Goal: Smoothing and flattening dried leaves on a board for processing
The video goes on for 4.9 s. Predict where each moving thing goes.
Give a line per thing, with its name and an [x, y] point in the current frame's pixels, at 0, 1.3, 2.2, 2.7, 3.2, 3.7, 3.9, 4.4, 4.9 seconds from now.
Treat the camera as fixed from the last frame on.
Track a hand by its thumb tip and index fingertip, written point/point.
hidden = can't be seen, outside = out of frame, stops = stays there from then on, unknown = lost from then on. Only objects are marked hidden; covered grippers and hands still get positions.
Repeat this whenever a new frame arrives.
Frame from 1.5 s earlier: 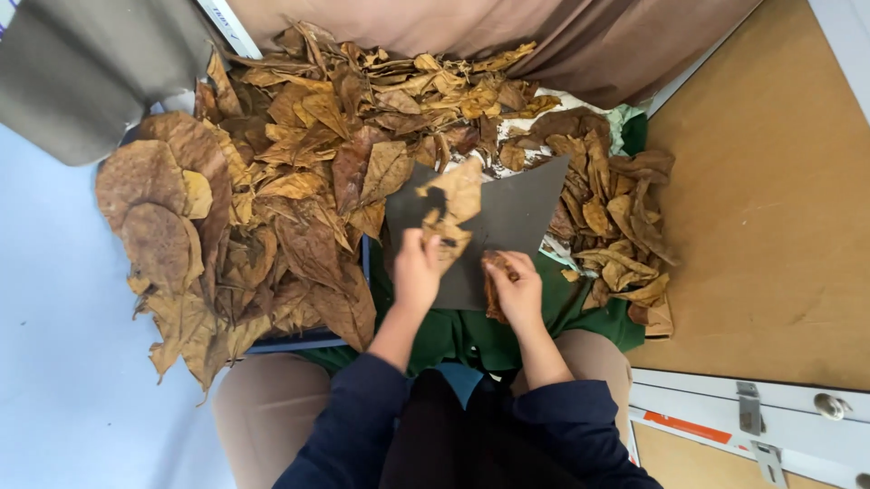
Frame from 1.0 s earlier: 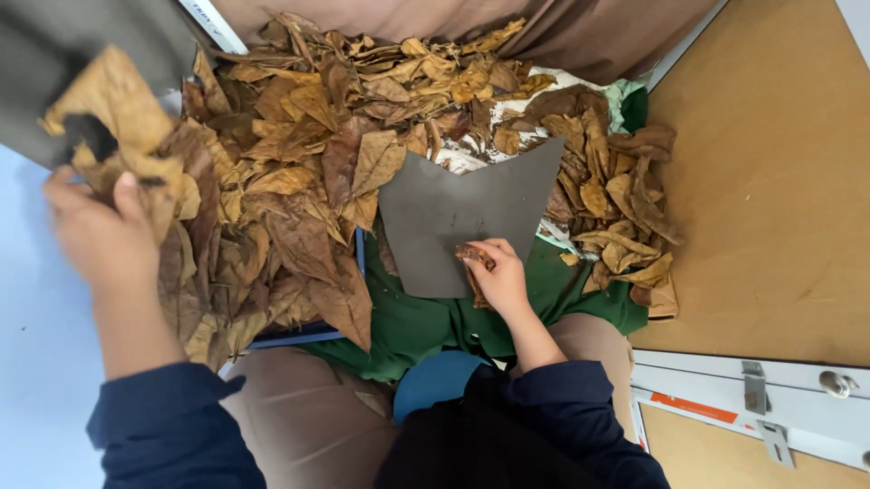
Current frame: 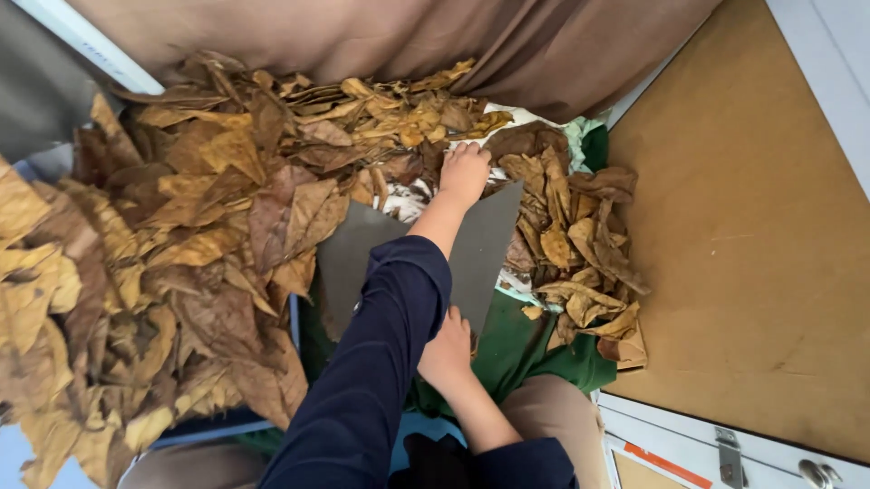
crumpled brown wiping cloth: hidden hidden [473, 355] [422, 307] [414, 230] [408, 261] [425, 233] [405, 261] [471, 308]
small oval brown leaf: hidden hidden [421, 255] [404, 275] [403, 276] [400, 287] [404, 277] [402, 292] [410, 260]
left hand: [489, 167]/[485, 161] [526, 176]/[524, 147] [416, 217]/[418, 214] [428, 357]/[412, 317] [422, 357]/[410, 318] [421, 356]/[411, 319] [419, 357]/[411, 319] [421, 355]/[412, 318] [423, 297]/[414, 285]
right hand: [408, 332]/[419, 304] [424, 318]/[430, 306] [454, 362]/[446, 333] [419, 312]/[419, 292] [408, 235]/[411, 222] [413, 264]/[409, 255] [418, 231]/[422, 216] [408, 269]/[399, 259] [467, 286]/[470, 288]

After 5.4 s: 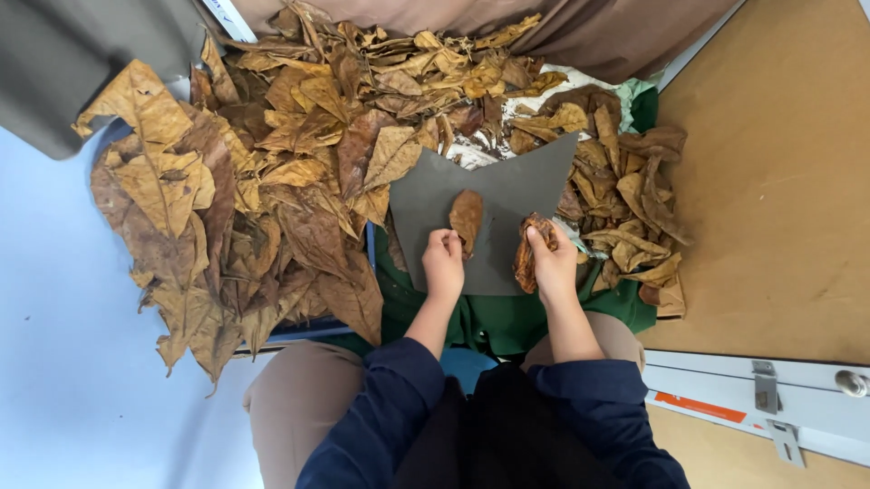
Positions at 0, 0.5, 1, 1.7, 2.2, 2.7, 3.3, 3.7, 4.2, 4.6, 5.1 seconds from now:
crumpled brown wiping cloth: [529, 249] [463, 245] [477, 184] [469, 178] [464, 215] [465, 246] [523, 233] [514, 263] [478, 262] [486, 258] [495, 253]
small oval brown leaf: [466, 220] [468, 211] [468, 220] [468, 220] [464, 235] [468, 213] [471, 218] [472, 203] [395, 176] [312, 148] [312, 148]
left hand: [451, 234]/[450, 236] [496, 296]/[480, 264] [502, 296]/[481, 256] [500, 298]/[481, 256] [500, 297]/[482, 256] [500, 298]/[481, 261] [492, 258]/[480, 251] [475, 226]/[460, 187] [281, 104]/[233, 48] [565, 210]/[567, 201] [610, 133]/[627, 111]
right hand: [526, 229]/[531, 219] [464, 252]/[464, 235] [468, 181]/[474, 167] [463, 182]/[466, 170] [466, 223]/[458, 214] [471, 247]/[458, 238] [519, 211]/[528, 200] [514, 256]/[517, 242] [483, 264]/[480, 253] [482, 267]/[482, 249] [486, 252]/[493, 237]

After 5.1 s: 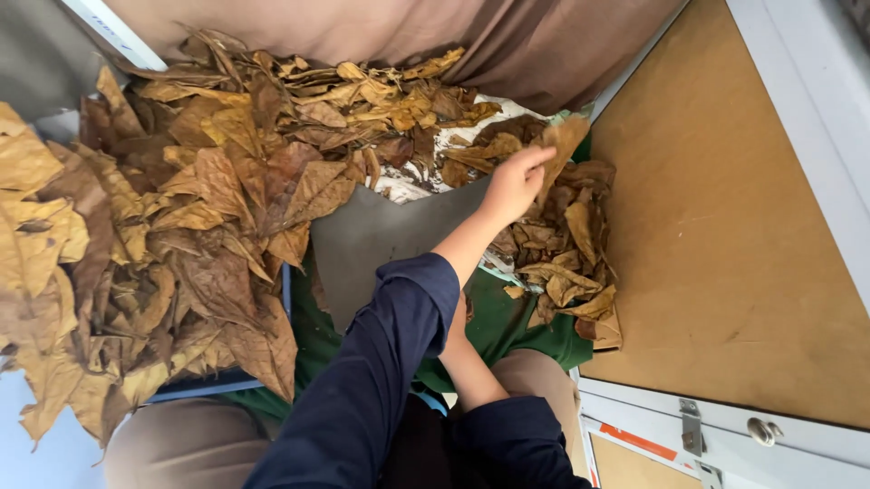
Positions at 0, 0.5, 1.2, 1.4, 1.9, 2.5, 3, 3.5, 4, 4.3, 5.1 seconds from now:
crumpled brown wiping cloth: [433, 290] [443, 285] [400, 283] [404, 226] [400, 288] [401, 288] [410, 218] [408, 229] [465, 268] [489, 270] [412, 240]
triangular tan leaf: [560, 147] [410, 243] [393, 255] [381, 265] [389, 254] [389, 253] [387, 260] [387, 262] [403, 239] [413, 236] [393, 255]
left hand: [540, 170]/[556, 149] [399, 250]/[398, 235] [416, 346]/[402, 306] [407, 343]/[397, 307] [408, 343]/[399, 307] [407, 343]/[400, 308] [404, 346]/[399, 307] [397, 348]/[400, 304] [418, 273]/[410, 266] [402, 259]/[399, 259] [428, 345]/[420, 303]
right hand: [423, 288]/[431, 272] [447, 292]/[447, 278] [409, 286]/[399, 274] [403, 232]/[402, 222] [407, 291]/[394, 282] [405, 289]/[396, 282] [399, 217]/[404, 204] [410, 233]/[406, 225] [468, 242]/[475, 231] [497, 245]/[506, 236] [415, 246]/[411, 236]

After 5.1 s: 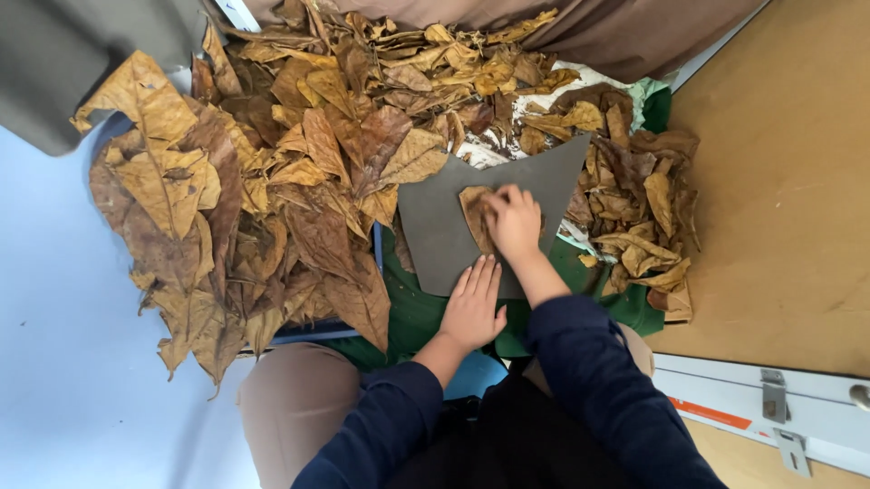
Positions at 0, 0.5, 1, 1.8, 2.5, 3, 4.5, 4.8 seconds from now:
crumpled brown wiping cloth: [487, 205] [485, 245] [476, 183] [488, 175] [519, 260] [490, 261] [499, 262] [534, 257]
triangular tan leaf: [474, 217] [482, 210] [478, 223] [480, 219] [426, 188] [180, 149] stops
small wrinkled dark brown leaf: hidden hidden hidden hidden hidden hidden [495, 209] [498, 233]
left hand: [505, 306]/[499, 266] [501, 310]/[499, 266] [501, 313]/[498, 270] [514, 312]/[498, 268] [416, 225]/[409, 223] [302, 149]/[299, 128] [490, 237]/[492, 214] [474, 266]/[476, 256]
right hand: [489, 211]/[486, 201] [491, 244]/[479, 234] [474, 192]/[476, 178] [482, 177]/[489, 165] [513, 255]/[522, 237] [486, 265]/[487, 252] [499, 267]/[500, 255] [528, 256]/[534, 244]

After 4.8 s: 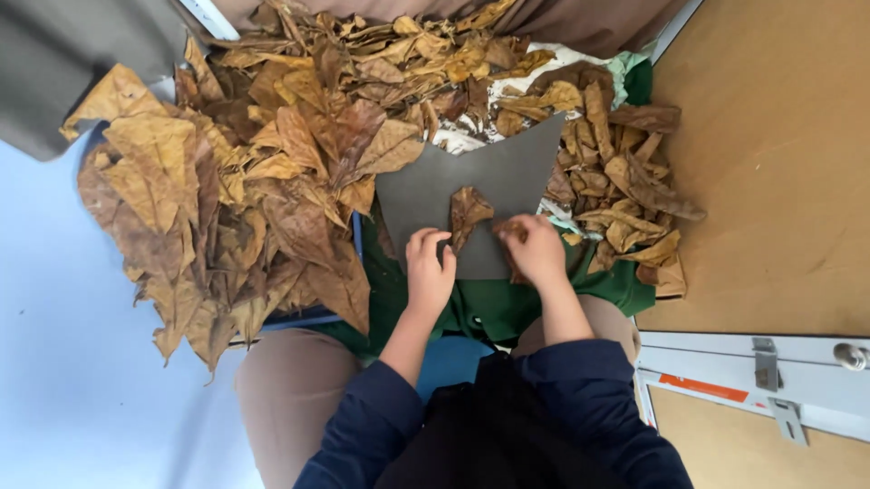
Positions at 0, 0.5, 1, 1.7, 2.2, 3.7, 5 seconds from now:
crumpled brown wiping cloth: [510, 236] [457, 240] [466, 169] [455, 169] [447, 211] [520, 234] [463, 230]
small wrinkled dark brown leaf: [468, 213] [449, 210] [449, 208] [450, 208] [443, 208] [462, 203] [457, 195]
left hand: [447, 247]/[448, 237] [472, 270]/[466, 253] [465, 270]/[463, 242] [461, 270]/[462, 243] [461, 270]/[463, 246] [455, 207]/[450, 208] [480, 277]/[472, 246]
right hand: [504, 236]/[510, 224] [463, 244]/[455, 234] [462, 168]/[464, 156] [453, 172]/[454, 158] [450, 212]/[448, 205] [522, 213]/[527, 199] [463, 234]/[453, 223]

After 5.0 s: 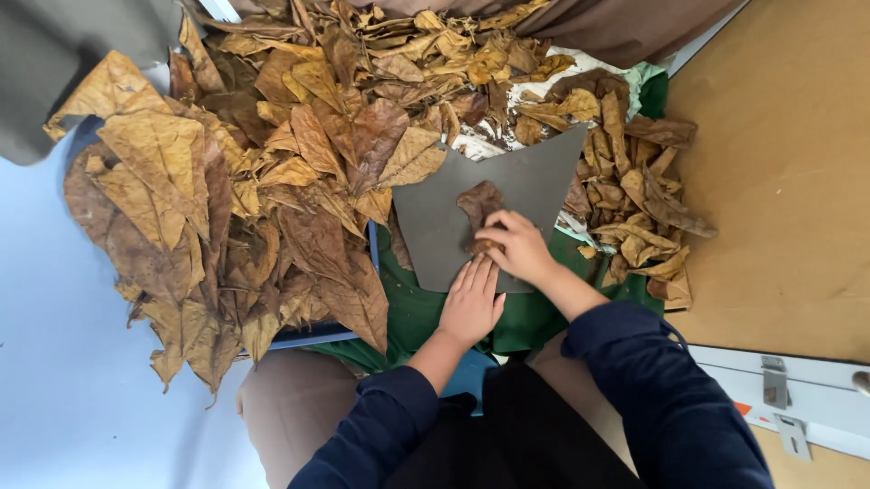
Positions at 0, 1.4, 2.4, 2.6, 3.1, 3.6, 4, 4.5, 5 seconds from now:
crumpled brown wiping cloth: [485, 244] [472, 236] [511, 264] [502, 264] [495, 258] hidden hidden hidden [545, 254]
small wrinkled dark brown leaf: [478, 206] [475, 201] [487, 200] [385, 140] [317, 129] [245, 117] stops
folded orange-brown leaf: hidden hidden hidden hidden hidden hidden [608, 146] [709, 120] [500, 196]
left hand: [504, 294]/[497, 262] [502, 295]/[497, 261] [477, 243]/[487, 198] [390, 213]/[400, 165] [279, 121]/[238, 92] [580, 203]/[592, 195] [586, 183]/[591, 188] [697, 105]/[684, 105] [495, 171]/[487, 168]
right hand: [485, 248]/[475, 237] [482, 237]/[469, 229] [507, 260]/[510, 245] [501, 261]/[501, 250] [498, 259]/[494, 248] [498, 265]/[502, 255] [499, 260]/[502, 252] [503, 258]/[503, 252] [539, 262]/[544, 247]

